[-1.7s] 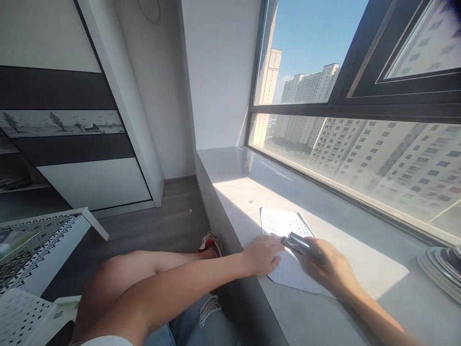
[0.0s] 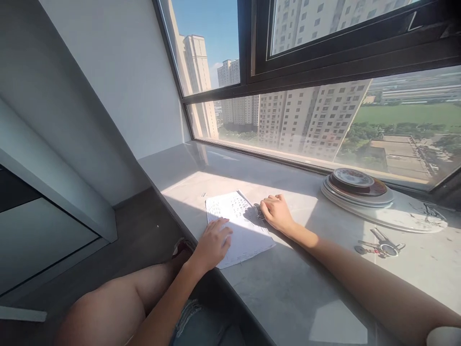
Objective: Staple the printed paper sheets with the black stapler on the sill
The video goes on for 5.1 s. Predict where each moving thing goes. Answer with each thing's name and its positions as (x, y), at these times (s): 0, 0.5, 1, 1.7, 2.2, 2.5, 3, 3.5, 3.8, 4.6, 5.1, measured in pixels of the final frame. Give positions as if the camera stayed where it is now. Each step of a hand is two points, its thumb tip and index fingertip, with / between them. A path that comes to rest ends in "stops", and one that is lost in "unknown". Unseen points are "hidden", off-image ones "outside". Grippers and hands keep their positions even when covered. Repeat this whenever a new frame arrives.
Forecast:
black stapler: (262, 210) (260, 213) (262, 213) (262, 214) (260, 212) (260, 212) (260, 211) (269, 209) (263, 206) (249, 210) (239, 211)
left hand: (230, 237)/(236, 234) (252, 243)/(256, 229) (251, 242)/(255, 229) (250, 237)/(258, 229) (252, 237)/(258, 230) (252, 237)/(258, 230) (252, 237)/(258, 231) (252, 237)/(255, 232) (251, 237)/(259, 228) (252, 245)/(250, 247) (250, 244)/(249, 245)
right hand: (261, 202)/(268, 214) (256, 207)/(260, 216) (258, 204)/(261, 215) (257, 205)/(260, 216) (255, 207)/(260, 217) (256, 207)/(260, 217) (255, 208)/(259, 217) (252, 217)/(256, 218) (254, 210)/(255, 209) (239, 213)/(248, 212) (236, 217)/(236, 213)

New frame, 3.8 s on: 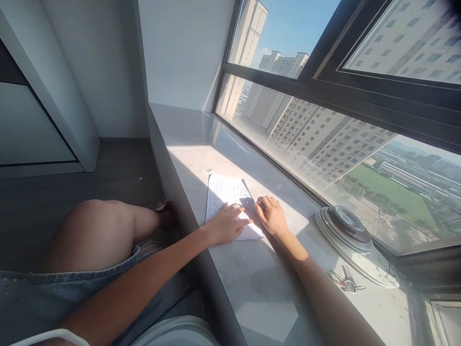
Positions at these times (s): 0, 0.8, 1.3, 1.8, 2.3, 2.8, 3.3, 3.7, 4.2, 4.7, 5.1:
black stapler: (261, 206) (247, 203) (236, 200) (242, 205) (240, 210) (238, 203) (240, 201) (241, 208) stops
small strip of staples: hidden hidden hidden hidden hidden hidden (212, 192) (228, 197) (243, 202) (253, 177) (256, 176)
left hand: (243, 227)/(252, 222) (241, 234)/(238, 235) (240, 232)/(237, 232) (218, 203)/(225, 203) (216, 198)/(222, 198) (216, 189)/(221, 191) (218, 189)/(214, 189) (242, 201)/(235, 197) (240, 202)/(233, 198) (205, 199)/(210, 202) (204, 198)/(210, 201)
right hand: (255, 205)/(255, 205) (241, 201)/(250, 204) (234, 204)/(236, 201) (239, 208)/(240, 200) (255, 220)/(242, 207) (244, 210)/(235, 201) (241, 208)/(239, 198) (242, 208)/(241, 196) (247, 205)/(244, 200) (254, 177)/(253, 177) (257, 179)/(256, 177)

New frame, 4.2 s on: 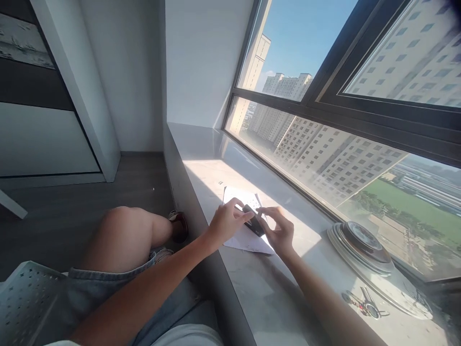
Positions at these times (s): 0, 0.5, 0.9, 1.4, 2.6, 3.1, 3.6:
small strip of staples: (220, 183) (220, 183) (220, 183) (219, 179) (235, 197) (239, 206) (238, 206)
small strip of staples: (256, 212) (263, 190) stops
left hand: (253, 212)/(246, 209) (217, 209)/(223, 212) (217, 208)/(222, 211) (218, 184)/(221, 180) (237, 198)/(236, 198) (240, 205)/(242, 204) (239, 211)/(241, 209)
right hand: (259, 216)/(257, 211) (264, 190)/(263, 190) (267, 191)/(266, 189) (263, 218)/(261, 223) (255, 218)/(259, 219) stops

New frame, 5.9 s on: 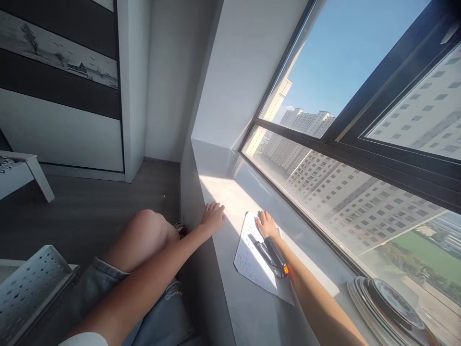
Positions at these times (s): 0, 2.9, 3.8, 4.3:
black stapler: (273, 257) (273, 257) (277, 258) (297, 253)

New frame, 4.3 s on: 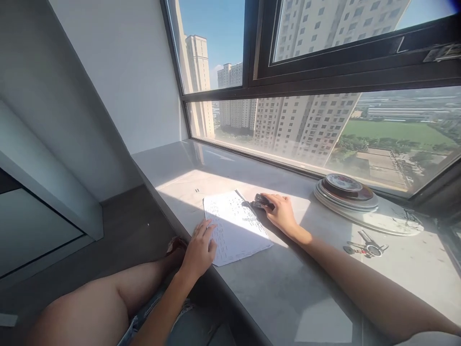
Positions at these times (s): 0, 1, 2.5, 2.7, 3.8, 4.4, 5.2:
black stapler: (263, 203) (256, 212) (262, 213) (263, 209) (244, 213) (239, 222) (241, 220)
left hand: (211, 239)/(218, 226) (235, 243)/(241, 229) (242, 243)/(242, 228) (241, 243)/(242, 228) (244, 253)/(251, 253) (227, 247)/(232, 242) (225, 236)/(218, 219)
right hand: (264, 205)/(260, 198) (256, 205)/(259, 216) (253, 213)/(256, 218) (250, 217)/(253, 218) (240, 216)/(246, 215) (246, 218)/(241, 223) (241, 231)/(239, 224)

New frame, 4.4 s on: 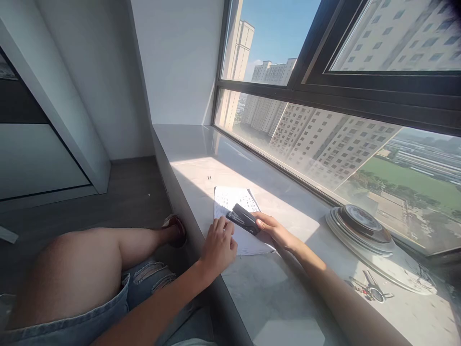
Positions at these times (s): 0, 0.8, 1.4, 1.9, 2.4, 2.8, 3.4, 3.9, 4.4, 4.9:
small strip of staples: hidden hidden hidden (225, 215) (235, 216) (243, 228) (270, 180) (248, 176) (250, 180) (252, 185)
small strip of staples: (209, 178) (209, 178) (209, 178) (209, 178) (209, 178) (209, 178) (209, 178) (209, 178) (215, 191) (225, 214)
left hand: (227, 239)/(234, 236) (227, 228)/(225, 210) (224, 210)/(224, 209) (223, 211)/(223, 210) (233, 216)/(237, 215) (242, 228)/(245, 237) (212, 219)/(218, 218) (211, 222)/(217, 222) (211, 223)/(217, 220) (227, 218)/(224, 213)
right hand: (256, 218)/(247, 221) (246, 229)/(245, 222) (257, 234)/(241, 222) (256, 232)/(244, 222) (247, 225)/(249, 220) (248, 237)/(242, 233) (262, 180)/(264, 184) (242, 178)/(243, 180) unknown

